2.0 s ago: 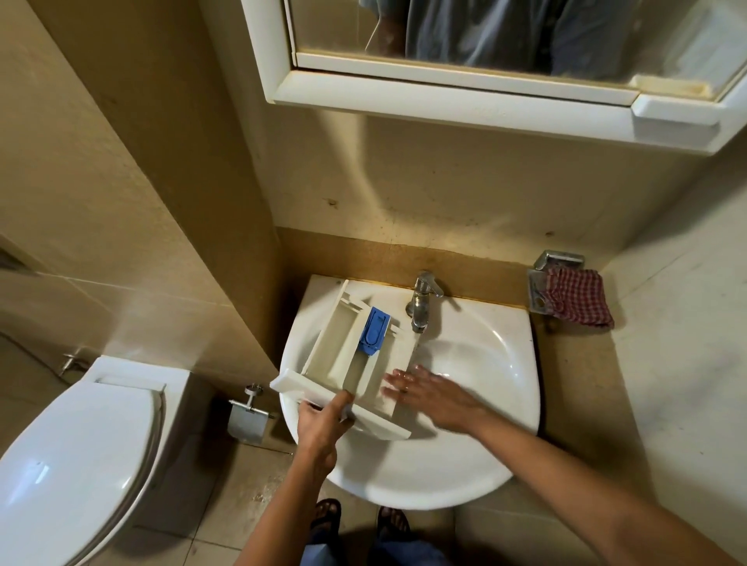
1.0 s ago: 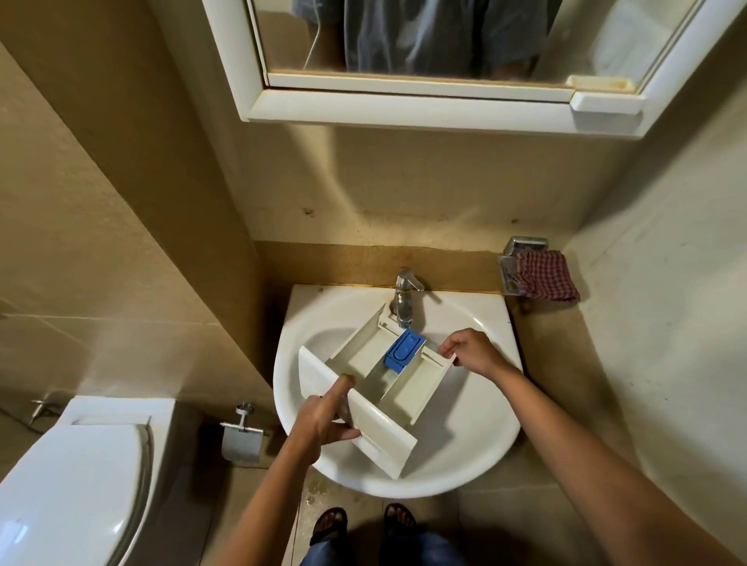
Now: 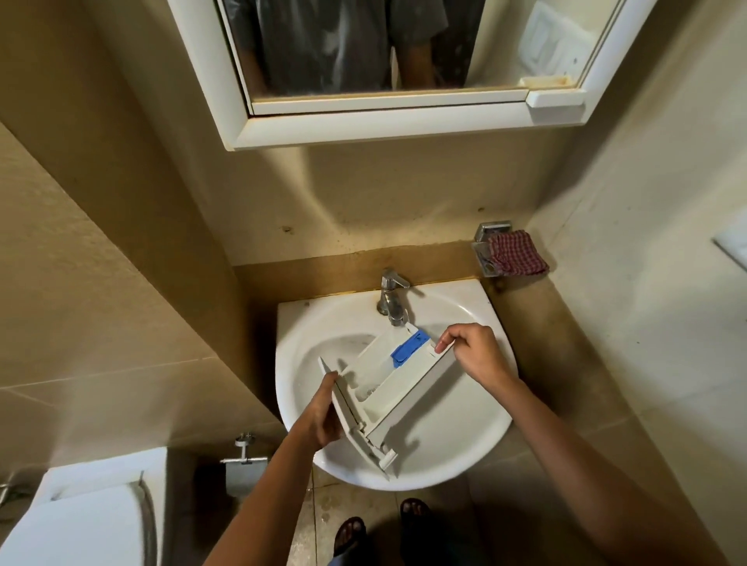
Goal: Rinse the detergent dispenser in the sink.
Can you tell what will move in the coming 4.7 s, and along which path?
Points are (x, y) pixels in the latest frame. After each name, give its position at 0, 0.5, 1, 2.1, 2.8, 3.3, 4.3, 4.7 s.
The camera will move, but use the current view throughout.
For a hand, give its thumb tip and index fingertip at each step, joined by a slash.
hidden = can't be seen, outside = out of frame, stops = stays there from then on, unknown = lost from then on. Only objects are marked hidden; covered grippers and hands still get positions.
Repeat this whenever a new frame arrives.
white detergent dispenser drawer: (383, 391) (370, 373) (358, 378) (381, 362) (350, 380) (361, 375) (379, 371) (380, 367)
left hand: (335, 371)/(359, 391) (357, 332)/(340, 353) (362, 363)/(351, 364) (318, 346)/(313, 348) (298, 359)/(300, 371) (321, 367)/(312, 377) (368, 303)/(349, 322) (378, 316)/(364, 320)
right hand: (467, 347)/(437, 351) (447, 391)/(436, 391) (414, 363)/(408, 365) (399, 318)/(393, 332) (393, 350)/(377, 362) (391, 333)/(379, 344) (395, 328)/(388, 329) (382, 316)/(379, 333)

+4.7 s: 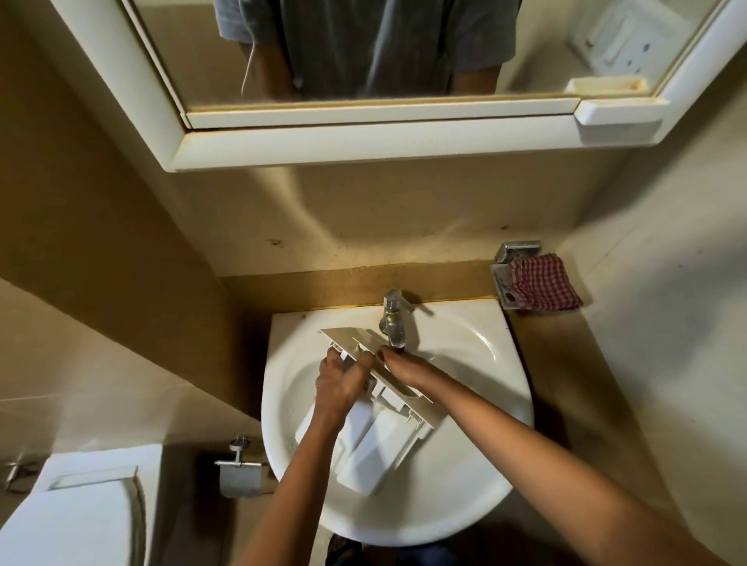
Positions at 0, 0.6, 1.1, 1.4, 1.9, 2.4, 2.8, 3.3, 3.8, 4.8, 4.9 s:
white detergent dispenser drawer: (373, 406) (360, 399) (334, 423) (316, 417) (344, 407) (352, 419) (359, 425) (362, 431) (367, 429) (372, 411) (378, 410)
left hand: (372, 351)/(359, 349) (275, 374)/(306, 370) (266, 390)/(324, 415) (304, 400)/(321, 416) (346, 432)/(353, 430) (362, 451)/(368, 449) (365, 435)/(375, 445) (369, 441)/(379, 444) (351, 428)/(382, 427) (351, 456)/(351, 416) (357, 458)/(357, 420)
right hand: (381, 346)/(377, 361) (331, 351)/(358, 357) (314, 368)/(359, 359) (332, 388)/(366, 394) (392, 372)/(392, 347) (398, 366)/(384, 358) (391, 375)/(389, 349) (383, 383)/(385, 353) (361, 427)/(375, 367) (395, 348)/(394, 353) (418, 359)/(413, 358)

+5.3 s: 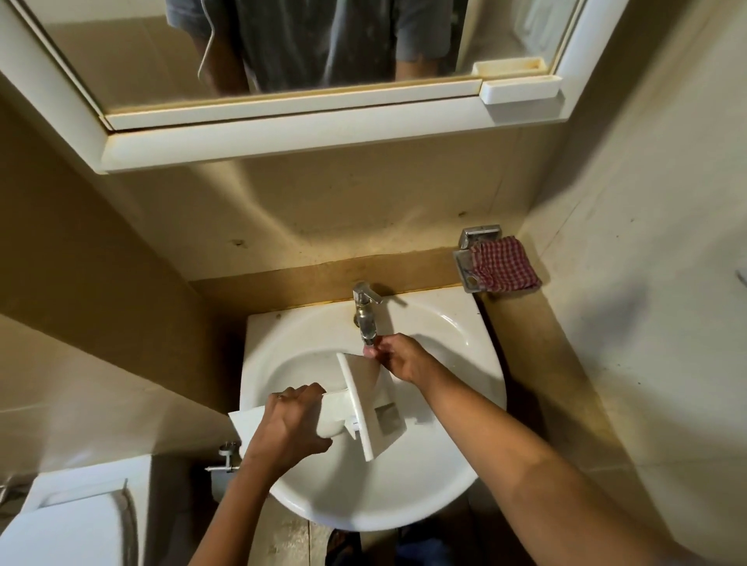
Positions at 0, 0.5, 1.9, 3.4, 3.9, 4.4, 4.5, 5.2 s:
white detergent dispenser drawer: (334, 413) (312, 440) (305, 393) (354, 403) (348, 398) (365, 392) (367, 392) (358, 402)
left hand: (322, 454)/(314, 413) (307, 476)/(297, 436) (314, 425)/(294, 387) (353, 342)/(355, 352) (335, 337)/(336, 348) (329, 338)/(327, 342) (325, 342)/(319, 340) (318, 345)/(317, 364)
right hand: (380, 354)/(369, 346) (371, 361)/(358, 350) (350, 377)/(345, 350) (390, 354)/(394, 327) (377, 343)/(377, 331) (406, 346)/(411, 320) (411, 347)/(416, 322) (416, 370)/(423, 359)

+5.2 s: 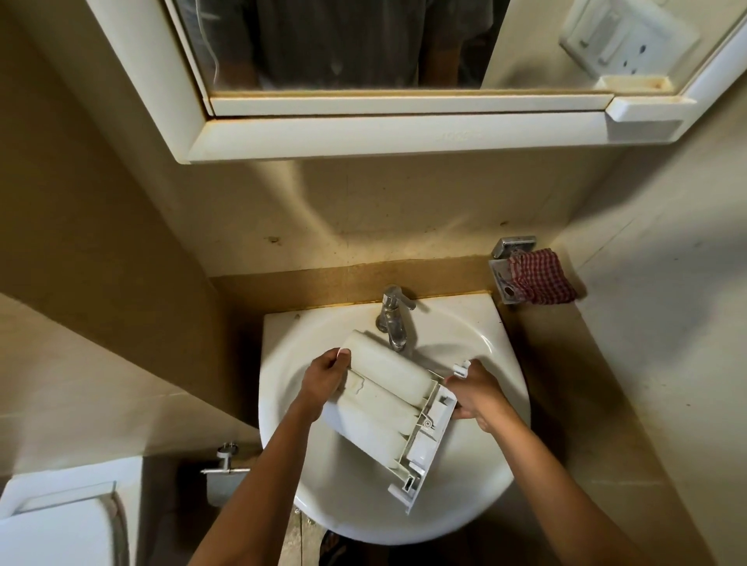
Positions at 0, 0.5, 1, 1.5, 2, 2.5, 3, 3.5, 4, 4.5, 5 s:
white detergent dispenser drawer: (389, 411) (391, 412) (350, 403) (313, 411) (323, 427) (361, 419) (359, 411) (354, 408) (352, 410) (373, 427) (388, 430)
left hand: (345, 350)/(345, 371) (334, 366)/(335, 379) (295, 399)/(269, 391) (278, 427)/(292, 454) (299, 449)/(249, 457) (345, 421)/(282, 427) (366, 419)/(291, 423) (359, 416)/(286, 426) (345, 421)/(284, 423) (361, 413)/(321, 397) (373, 407)/(324, 381)
right hand: (449, 380)/(453, 369) (444, 398)/(448, 380) (414, 421)/(413, 404) (369, 479)/(353, 489) (359, 500)/(343, 511) (450, 403)/(443, 400) (379, 383)/(398, 352) (374, 407)/(378, 367) (376, 398)/(360, 367) (372, 371)/(363, 345) (383, 372)/(374, 360)

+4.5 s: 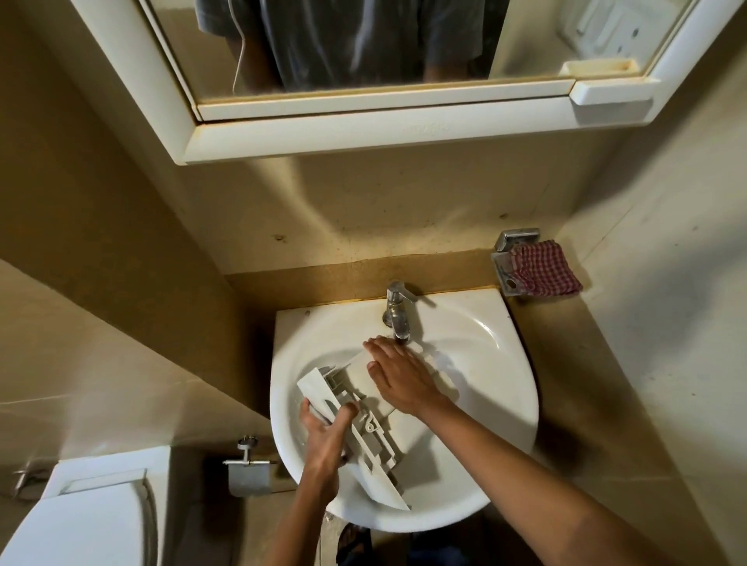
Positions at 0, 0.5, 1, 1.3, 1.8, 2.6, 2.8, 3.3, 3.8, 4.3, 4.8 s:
white detergent dispenser drawer: (373, 415) (387, 418) (378, 420) (383, 416) (375, 416) (378, 418) (373, 421) (364, 412) (346, 399) (340, 403) (339, 392)
left hand: (360, 401)/(325, 387) (370, 394)/(328, 371) (365, 383)/(317, 368) (366, 385)/(318, 368) (362, 377)/(318, 366) (351, 390)/(306, 376) (348, 383)/(315, 382) (331, 372)/(313, 380) (304, 377)/(285, 380) (300, 382)/(276, 393) (322, 397)/(286, 422)
right hand: (372, 361)/(367, 338) (384, 363)/(377, 352) (369, 371)/(364, 357) (397, 357)/(389, 355) (372, 370)/(370, 347) (397, 347)/(398, 359) (375, 362)/(376, 359) (376, 406)/(378, 363) (351, 424)/(354, 379) (349, 428)/(332, 391) (427, 370)/(422, 355)

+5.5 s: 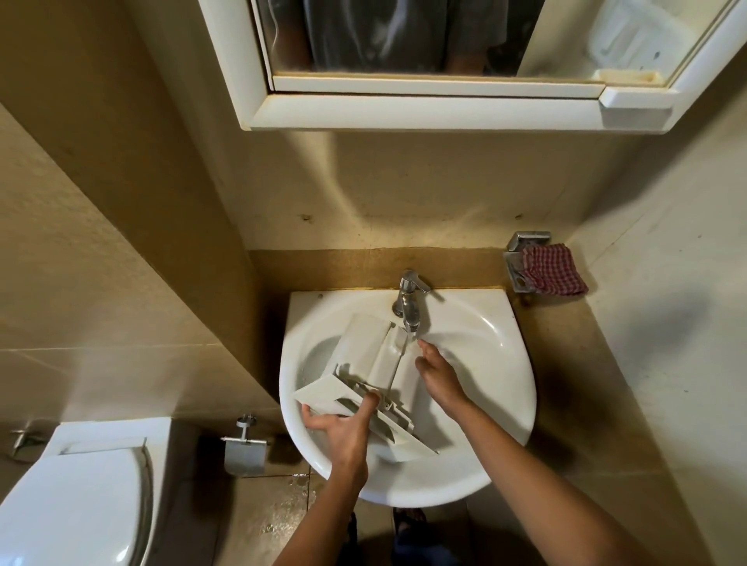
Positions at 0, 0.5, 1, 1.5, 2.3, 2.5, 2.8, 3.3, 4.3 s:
white detergent dispenser drawer: (370, 383) (369, 383) (367, 386) (362, 389) (357, 362) (361, 360) (363, 359) (371, 370) (378, 375)
left hand: (379, 393)/(307, 397) (377, 397)/(306, 389) (363, 391)/(310, 383) (360, 387)/(318, 368) (335, 421)/(299, 313) (326, 435)/(299, 314) (300, 436)/(277, 338) (337, 339)/(329, 369) (359, 386)/(351, 393)
right hand: (419, 361)/(417, 340) (397, 356)/(404, 329) (393, 366)/(388, 333) (382, 341)/(372, 319) (401, 313)/(403, 322) (406, 332)/(417, 331) (420, 354)/(417, 350) (427, 392)/(424, 379) (416, 363)/(416, 338)

